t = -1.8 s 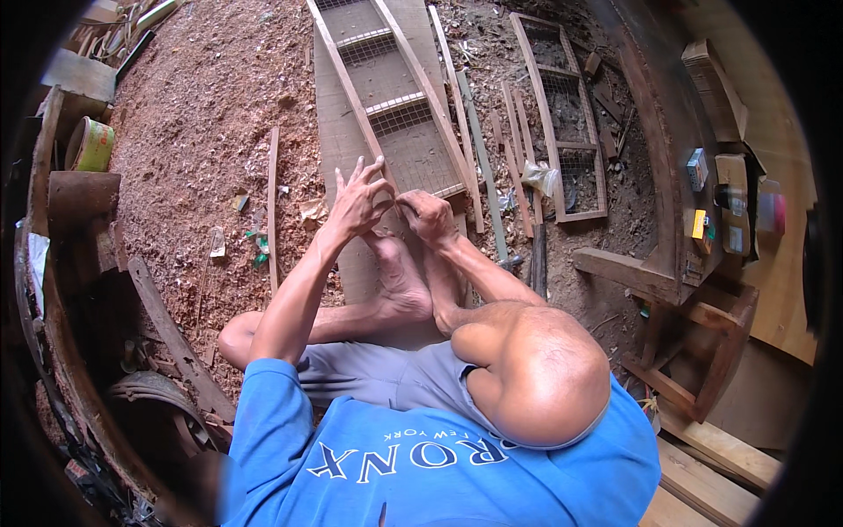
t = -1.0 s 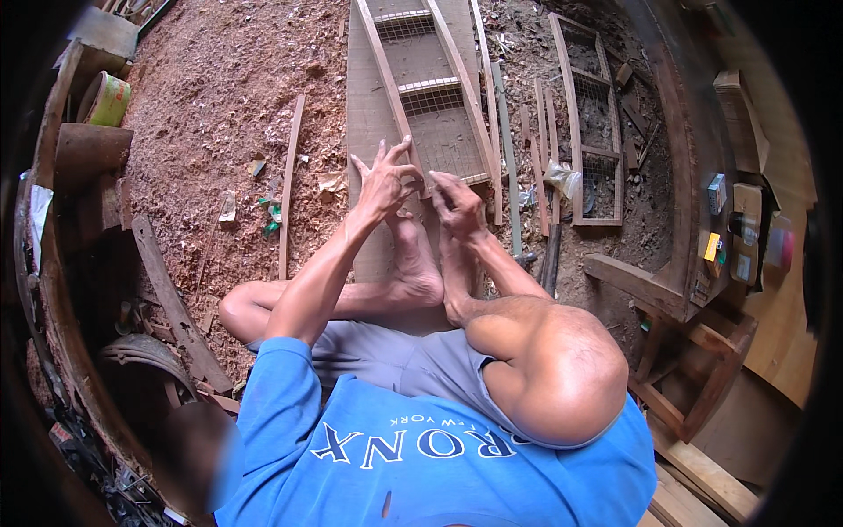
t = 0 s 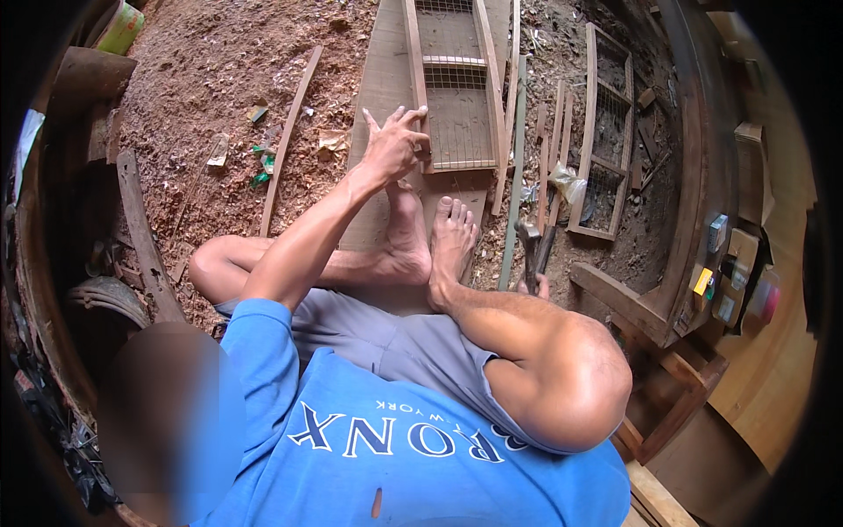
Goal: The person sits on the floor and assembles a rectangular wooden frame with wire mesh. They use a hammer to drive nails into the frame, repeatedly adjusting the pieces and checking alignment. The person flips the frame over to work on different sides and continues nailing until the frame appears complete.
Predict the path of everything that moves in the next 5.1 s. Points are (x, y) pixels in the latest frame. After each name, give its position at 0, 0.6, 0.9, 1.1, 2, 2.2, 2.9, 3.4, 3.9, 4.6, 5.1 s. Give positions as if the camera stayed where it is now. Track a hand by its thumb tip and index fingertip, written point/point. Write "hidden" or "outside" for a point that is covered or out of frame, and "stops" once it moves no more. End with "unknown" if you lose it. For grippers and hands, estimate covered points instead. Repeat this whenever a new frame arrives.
claw hammer with dark handle: (531, 261) (480, 201) (499, 210) (591, 238) (494, 253) (483, 249) (527, 282) hidden hidden hidden (500, 227)
long thin wooden strip: (416, 63) (415, 51) (415, 49) (408, 32) (411, 31) (412, 32) (410, 32) (415, 43) (418, 42) (407, 31) (411, 36)
left hand: (421, 159)/(423, 152) (420, 159)/(422, 153) (415, 154)/(423, 152) (410, 148)/(422, 143) (428, 135)/(426, 123) (433, 137)/(429, 125) (428, 136)/(414, 95) (431, 134)/(419, 95) (430, 135)/(425, 94) (432, 132)/(429, 118) (430, 134)/(432, 120)
right hand: (533, 282)/(542, 270) (469, 243)/(468, 221) (504, 324)/(495, 300) (512, 362)/(494, 340) (496, 369)/(469, 340) (502, 369)/(476, 340) (498, 380)/(487, 348) (440, 185)/(431, 161) (446, 174)/(434, 161) (433, 172)/(427, 161) (428, 169)/(429, 160)

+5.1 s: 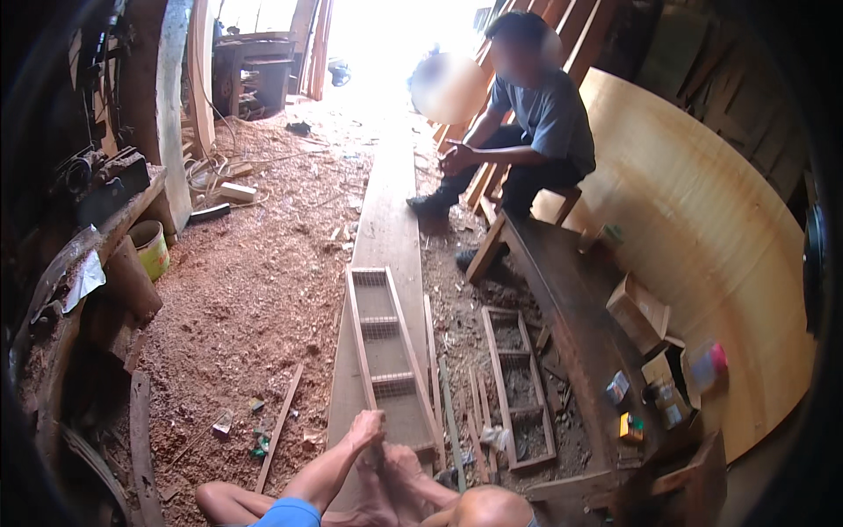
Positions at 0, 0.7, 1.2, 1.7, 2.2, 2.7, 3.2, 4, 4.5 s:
claw hammer with dark handle: (448, 481) (448, 481) (448, 494) (427, 465) (430, 455) (430, 451) (416, 444) (439, 469) (428, 456)
long thin wooden strip: (361, 358) (366, 368) (366, 373) (367, 372) (367, 374) stops
right hand: (385, 456)/(385, 450) (380, 464)/(381, 449) (450, 507)/(456, 497) (435, 478)/(434, 467) (428, 462)/(430, 443) (426, 469)/(424, 457) (444, 516)/(433, 505) (431, 474)/(435, 461) (422, 466)/(425, 453)

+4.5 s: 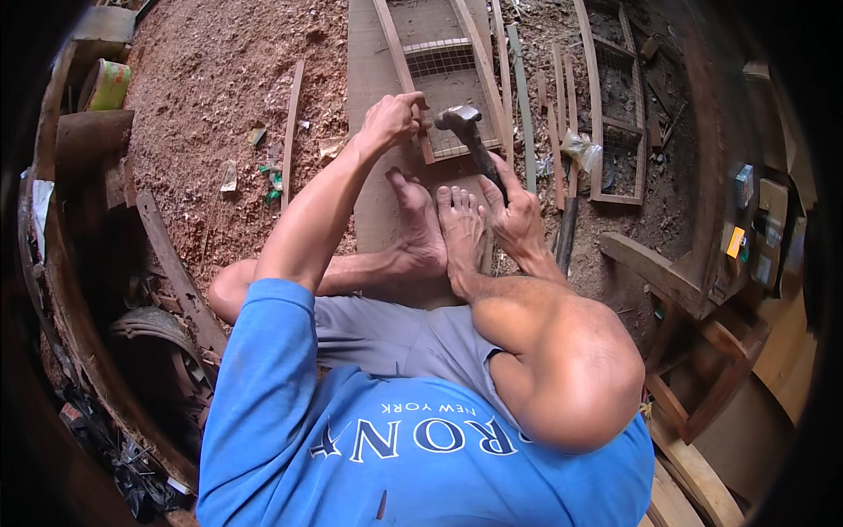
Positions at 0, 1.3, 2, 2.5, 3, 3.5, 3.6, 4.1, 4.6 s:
claw hammer with dark handle: (489, 171) (501, 188) (502, 170) (505, 192) (517, 202) (506, 216) stops
long thin wooden strip: (398, 55) (395, 57) (399, 48) (397, 43) (391, 28) (389, 28) (388, 26) (385, 27) (397, 24)
left hand: (411, 120)/(420, 108) (425, 121)/(405, 78) (414, 84)/(395, 49) (417, 89)/(405, 56) (416, 83)/(403, 57) (415, 81)/(406, 63) (415, 81)/(407, 63) (412, 81)/(407, 65) (419, 80)/(418, 70)
right hand: (480, 184)/(486, 162) (494, 175)/(486, 176) (499, 170)/(492, 172) (492, 191)/(495, 183) (505, 205)/(512, 196) (497, 224)/(504, 212) (494, 223)/(502, 210) stops

